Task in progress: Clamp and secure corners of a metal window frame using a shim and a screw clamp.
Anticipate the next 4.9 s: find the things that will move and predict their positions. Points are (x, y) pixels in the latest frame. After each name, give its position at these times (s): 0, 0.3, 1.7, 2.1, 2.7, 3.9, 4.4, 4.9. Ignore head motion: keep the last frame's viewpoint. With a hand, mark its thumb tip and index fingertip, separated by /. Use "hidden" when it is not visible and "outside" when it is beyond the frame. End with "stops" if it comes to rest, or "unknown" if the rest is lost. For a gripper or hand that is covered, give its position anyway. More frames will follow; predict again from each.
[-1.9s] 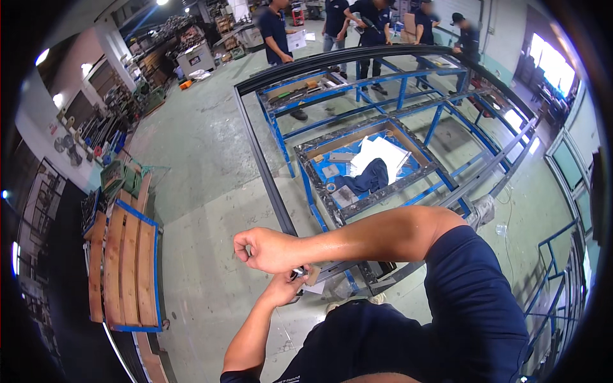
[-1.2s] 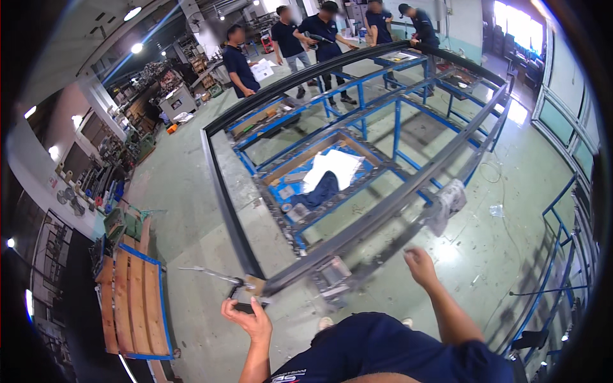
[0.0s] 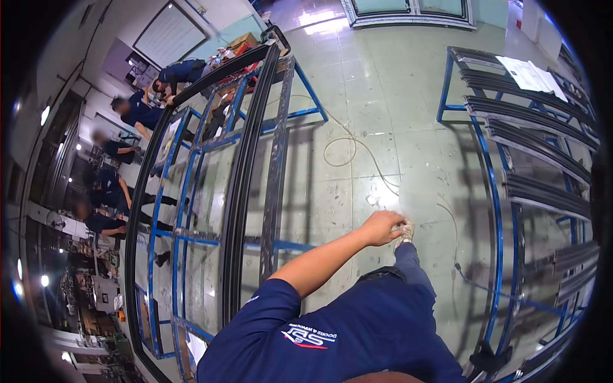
black C-clamp with steel screw: (277, 34) (277, 34) (277, 34) (278, 36) (265, 11) (270, 18) (268, 16) (267, 13)
left hand: (399, 233)/(399, 224) (331, 203)/(325, 202) (284, 67)/(292, 74) (290, 68)/(291, 63) (287, 67)/(287, 71) stops
right hand: (431, 326)/(435, 326) (454, 205)/(455, 205) (259, 6)/(251, 9) (253, 22)/(247, 27) (257, 19)/(250, 23) (257, 16)/(256, 15) (258, 17)/(254, 22) (253, 15)/(249, 16)

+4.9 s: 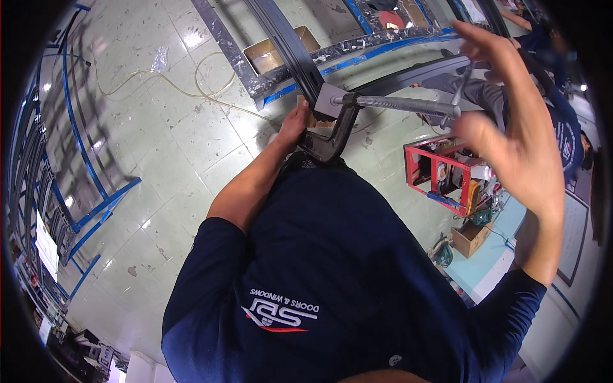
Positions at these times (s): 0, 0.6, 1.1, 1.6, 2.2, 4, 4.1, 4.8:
black C-clamp with steel screw: (346, 119) (348, 118) (340, 120) (301, 121) (289, 121) (199, 172) (196, 178) (146, 194)
gray square shim with yellow stain: (330, 100) (330, 100) (334, 100) (393, 116) (357, 112) (414, 99) (403, 90) (259, 85)
pale pinkish square shim: (321, 126) (321, 125) (319, 128) (319, 123) (323, 122) (389, 100) (377, 94) (253, 73)
left hand: (305, 101)/(313, 105) (304, 100)/(316, 108) (305, 100)/(317, 107) (297, 103)/(307, 109) (295, 115)/(299, 107) (236, 148)/(253, 151) (232, 151)/(250, 152) (176, 152)/(196, 146)
right hand: (454, 121)/(442, 36) (446, 127)/(431, 110) (350, 121)/(358, 83) (386, 131)/(390, 117) (370, 118)/(359, 113) (403, 127)/(413, 126) (395, 116)/(405, 113) (267, 97)/(270, 94)

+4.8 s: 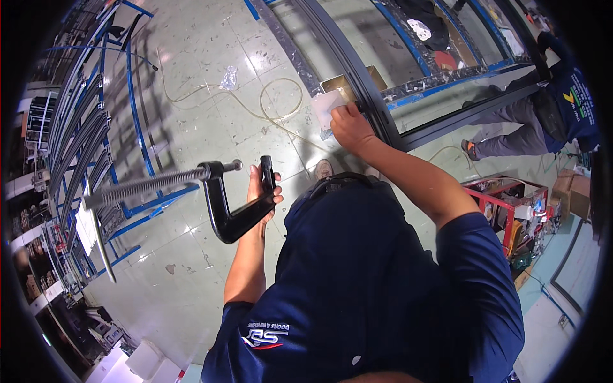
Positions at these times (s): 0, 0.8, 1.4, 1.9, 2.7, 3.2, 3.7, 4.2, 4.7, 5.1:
black C-clamp with steel screw: (216, 199) (211, 184) (210, 178) (214, 185) (199, 207) (293, 204) (363, 175) (385, 176) (405, 194) (407, 192)
gray square shim with yellow stain: (330, 117) (345, 151) (396, 147) (396, 144) (402, 144) stops
pale pinkish square shim: (327, 105) (331, 110) (331, 110) (331, 110) (326, 121) (379, 173) (383, 158) (374, 150) (378, 154) (381, 156)
left hand: (251, 167)/(269, 165) (257, 150)/(275, 152) (262, 144)/(281, 147) (263, 150)/(281, 152) (250, 169)/(268, 168) (312, 179)/(321, 181) (355, 151)/(369, 160) (363, 146)/(371, 165) (368, 150)/(375, 166) (370, 152)/(376, 169)
right hand: (337, 128)/(340, 126) (347, 154)/(351, 138) (404, 143)/(406, 137) (408, 139)/(412, 131) (334, 128)/(336, 130) (392, 175)/(391, 177) (397, 152)/(395, 153) (392, 153)/(388, 151) (392, 151)/(390, 152) (436, 142)/(425, 148)

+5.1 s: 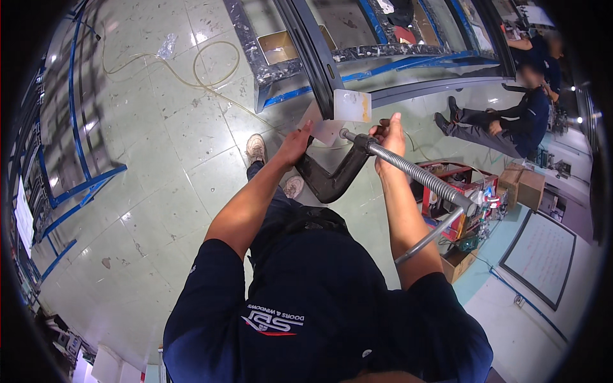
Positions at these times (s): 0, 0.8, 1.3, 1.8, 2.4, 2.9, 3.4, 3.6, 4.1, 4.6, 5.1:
black C-clamp with steel screw: (351, 168) (360, 137) (365, 135) (371, 129) (368, 128) (367, 124) (369, 129) (365, 129) (364, 133) (419, 153) (401, 158)
left hand: (309, 120)/(315, 141) (312, 116)/(322, 135) (314, 111)/(325, 130) (315, 109)/(326, 129) (315, 110)/(324, 125) (314, 109)/(325, 126) (316, 108)/(324, 125) (313, 108)/(321, 125) (310, 109)/(319, 118) (365, 124)/(361, 75) (357, 90)/(363, 84)
right hand: (388, 113)/(374, 120) (359, 121)/(359, 122) (418, 107)/(429, 101) (474, 99)/(470, 67) (482, 105)/(465, 55) (509, 92)/(472, 48) (481, 110)/(484, 84) (465, 114)/(468, 85) (462, 91)/(448, 53) (384, 47)/(372, 55) (400, 22)/(375, 9)

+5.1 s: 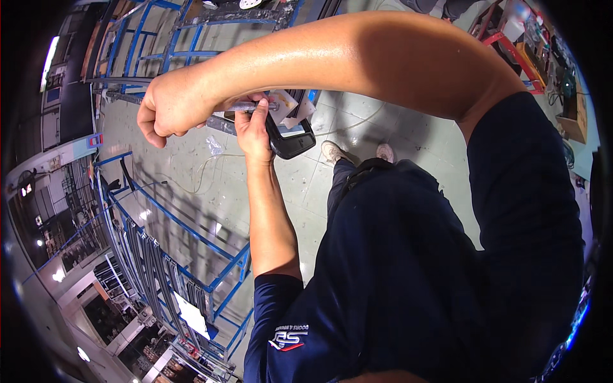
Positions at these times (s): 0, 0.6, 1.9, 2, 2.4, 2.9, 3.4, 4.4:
black C-clamp with steel screw: (274, 132) (271, 124) (271, 124) (271, 124) (271, 124) (271, 124) (300, 109) (309, 99)
left hand: (262, 101)/(260, 93) (288, 125)/(270, 91) (283, 122)/(278, 87) (281, 123)/(278, 86) (283, 124)/(280, 86) (297, 123)/(287, 93) (319, 123)/(320, 121) (334, 105)/(334, 101)
right hand: (165, 134)/(161, 144) (291, 115)/(277, 87) (333, 31)/(345, 35) (327, 37)/(340, 43) (323, 41)/(333, 46) (232, 112)/(234, 31) (199, 93)/(203, 83) (205, 112)/(185, 43)

